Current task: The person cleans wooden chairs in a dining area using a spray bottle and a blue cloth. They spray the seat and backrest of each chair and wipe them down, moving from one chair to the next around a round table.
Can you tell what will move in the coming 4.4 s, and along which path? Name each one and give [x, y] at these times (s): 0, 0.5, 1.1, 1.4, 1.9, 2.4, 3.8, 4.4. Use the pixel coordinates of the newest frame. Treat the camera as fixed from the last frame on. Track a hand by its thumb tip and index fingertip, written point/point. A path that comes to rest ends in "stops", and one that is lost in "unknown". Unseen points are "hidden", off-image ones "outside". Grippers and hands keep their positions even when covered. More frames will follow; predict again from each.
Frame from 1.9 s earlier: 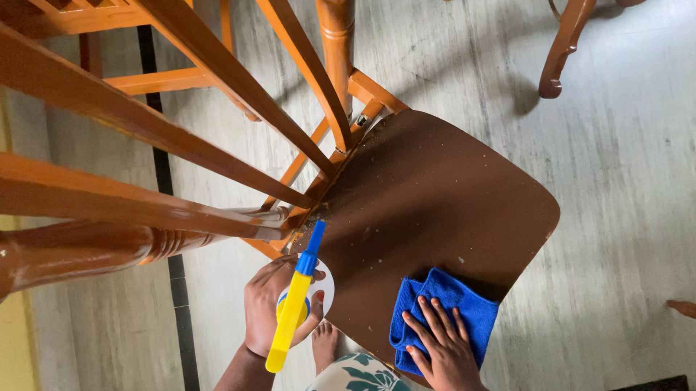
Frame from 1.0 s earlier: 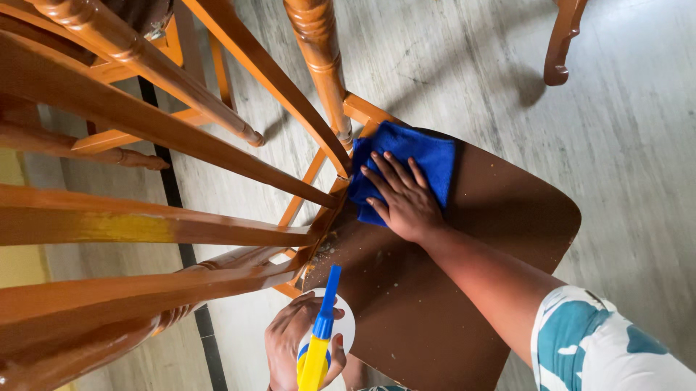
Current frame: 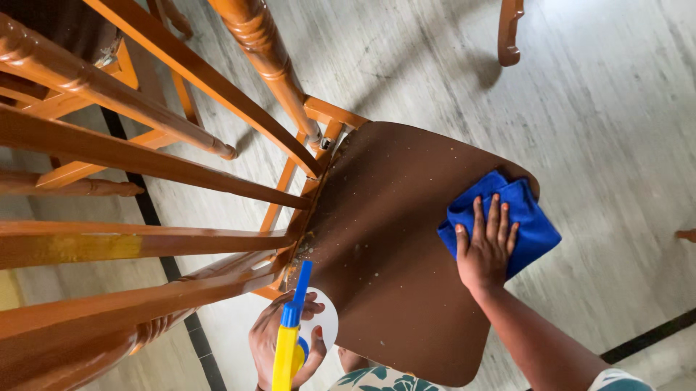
white spray bottle with yellow and blue trigger head: [300, 331] [307, 328] [318, 336] [314, 337] [314, 335] [294, 346] outside outside
blue cloth: [500, 225] [452, 300] [460, 314] [459, 319] [430, 340] [486, 369] outside outside
left hand: [319, 331]/[308, 316] [326, 329]/[318, 313] [339, 334]/[331, 318] [337, 339]/[328, 321] [328, 330]/[324, 319] [308, 341]/[294, 322] outside outside
right hand: [459, 225]/[480, 198] [410, 306]/[425, 274] [418, 314]/[418, 290] [420, 329]/[436, 321] [449, 344]/[466, 344] [530, 368]/outside outside outside

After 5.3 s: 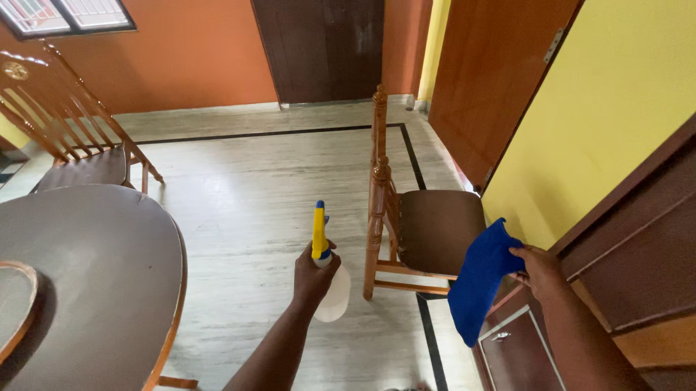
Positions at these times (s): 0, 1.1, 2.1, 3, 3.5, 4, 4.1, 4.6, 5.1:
white spray bottle with yellow and blue trigger head: [327, 276] [376, 184] [341, 176] [321, 177] [305, 177] [266, 175] [262, 174] [243, 160] [286, 145]
blue cloth: [482, 278] [476, 201] [459, 185] [413, 155] [376, 141] [406, 168] [406, 169] [389, 162] [379, 149]
wooden chair with dark brown seat: [419, 223] [417, 202] [397, 203] [357, 185] [339, 191] [330, 196] [328, 197] [319, 202] [319, 202]
left hand: [336, 256]/[332, 250] [391, 179]/[390, 168] [360, 175]/[361, 172] [339, 171]/[338, 164] [324, 173]/[321, 167] [284, 170]/[281, 163] [276, 166]/[275, 158] [249, 144]/[236, 143] [286, 131]/[278, 129]
right hand: [513, 251]/[513, 252] [499, 180]/[498, 182] [479, 165]/[481, 165] [425, 130]/[426, 131] [395, 123]/[395, 123] [414, 145]/[416, 147] [415, 147]/[417, 149] [402, 141]/[404, 142] [388, 135]/[386, 135]

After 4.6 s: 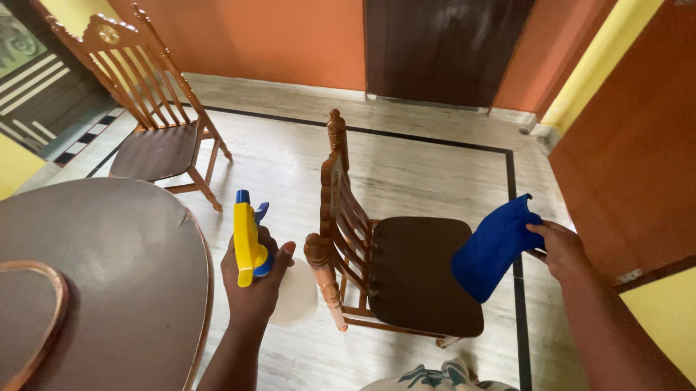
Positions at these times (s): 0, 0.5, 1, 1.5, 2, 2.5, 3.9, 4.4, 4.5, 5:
white spray bottle with yellow and blue trigger head: [276, 275] [349, 263] [396, 303] [408, 323] [418, 330] [420, 346] [410, 321] [408, 328] stops
blue cloth: [496, 248] [482, 212] [478, 227] [474, 224] [473, 217] [480, 209] [479, 215] [468, 250] [468, 250] [468, 277]
left hand: [292, 246]/[273, 237] [355, 234]/[343, 228] [396, 268]/[378, 254] [413, 304]/[399, 297] [424, 319]/[412, 313] [427, 344]/[412, 333] [419, 318]/[404, 305] [417, 323]/[400, 306] [416, 319]/[400, 300] [412, 325]/[397, 299]
right hand: [528, 226]/[529, 224] [504, 197]/[499, 195] [496, 215]/[492, 212] [493, 217]/[488, 215] [493, 209]/[488, 205] [502, 203]/[496, 198] [501, 244]/[493, 233] [468, 246]/[467, 230] [462, 241]/[464, 223] [443, 273]/[445, 250]

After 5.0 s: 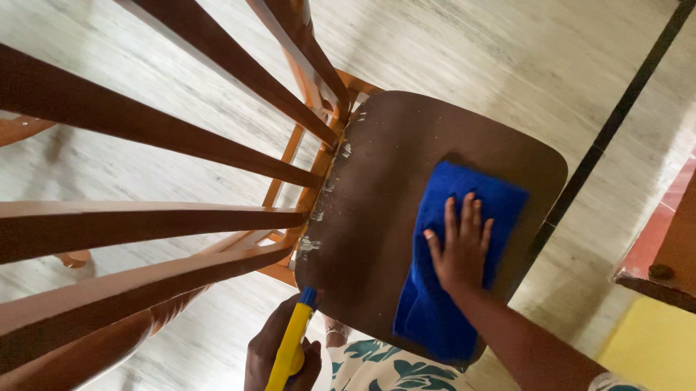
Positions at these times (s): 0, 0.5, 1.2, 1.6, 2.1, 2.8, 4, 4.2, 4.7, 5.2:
white spray bottle with yellow and blue trigger head: [291, 350] [291, 363] [281, 363] [287, 367] [286, 368] [282, 364] [274, 341] [278, 328] [281, 342] [288, 334]
blue cloth: [457, 261] [357, 307] [438, 192] [477, 252] [401, 317] [465, 282] [349, 283] [368, 317] [442, 332] [409, 282]
left hand: [307, 348]/[309, 287] [305, 359]/[299, 318] [296, 352]/[296, 317] [294, 364]/[298, 317] [297, 368]/[299, 317] [292, 362]/[296, 311] [294, 328]/[286, 278] [298, 310]/[286, 266] [311, 315]/[294, 279] [318, 311]/[298, 273]
right hand: [426, 230]/[452, 197] [338, 340]/[314, 314] [410, 182]/[405, 152] [468, 222]/[495, 202] [377, 321]/[381, 287] [458, 256]/[480, 229] [312, 272]/[313, 237] [340, 315]/[339, 279] [413, 324]/[432, 294] [377, 268]/[380, 233]

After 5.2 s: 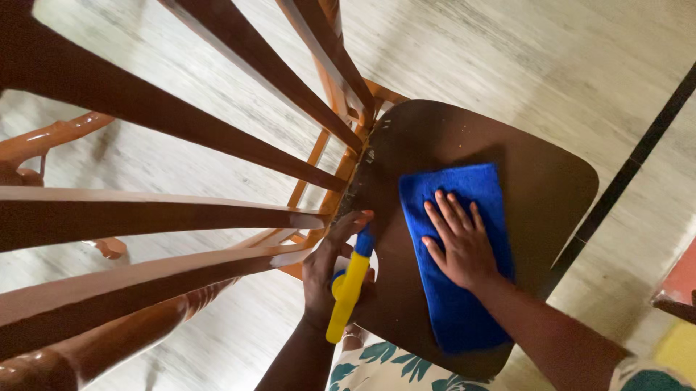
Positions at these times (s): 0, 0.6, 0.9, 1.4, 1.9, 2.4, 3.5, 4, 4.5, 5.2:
white spray bottle with yellow and blue trigger head: [348, 282] [347, 281] [351, 283] [344, 286] [335, 284] [334, 285] [334, 290] [336, 291] [335, 294] [331, 300]
blue cloth: [458, 254] [517, 283] [460, 304] [412, 240] [477, 197] [482, 270] [484, 274] [469, 273] [560, 232] [490, 245]
left hand: [378, 262]/[359, 223] [374, 260]/[355, 222] [380, 267]/[359, 221] [375, 281]/[363, 253] [366, 274]/[355, 265] [365, 272]/[355, 265] [366, 279]/[354, 269] [369, 279]/[356, 269] [367, 280]/[355, 270] [362, 287]/[350, 278]
right hand: [424, 240]/[429, 203] [498, 246]/[529, 222] [431, 284]/[452, 254] [382, 240]/[372, 205] [446, 174]/[459, 137] [468, 235]/[499, 213] [472, 281]/[483, 267] [491, 284]/[498, 270] [543, 305]/[559, 287] [450, 242]/[465, 208]

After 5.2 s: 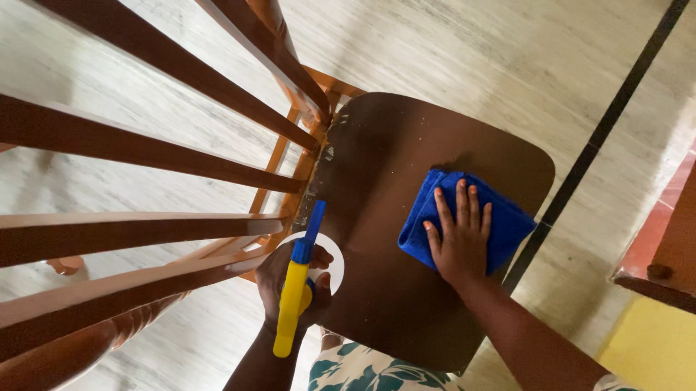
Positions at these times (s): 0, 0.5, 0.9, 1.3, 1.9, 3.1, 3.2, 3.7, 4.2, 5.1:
white spray bottle with yellow and blue trigger head: [301, 281] [303, 279] [303, 273] [308, 266] [307, 272] [280, 345] outside hidden hidden hidden
blue cloth: [464, 224] [436, 317] [500, 224] [473, 167] [434, 227] [622, 279] [695, 318] hidden hidden hidden
left hand: [332, 266]/[321, 259] [335, 264]/[323, 257] [336, 258]/[323, 252] [337, 253]/[326, 247] [338, 256]/[326, 248] [313, 317]/[300, 304] outside/[264, 364] unknown
right hand: [425, 223]/[439, 188] [399, 322]/[404, 286] [464, 221]/[482, 188] [438, 159]/[460, 128] [390, 272]/[407, 228] [644, 288]/[689, 229] outside unknown

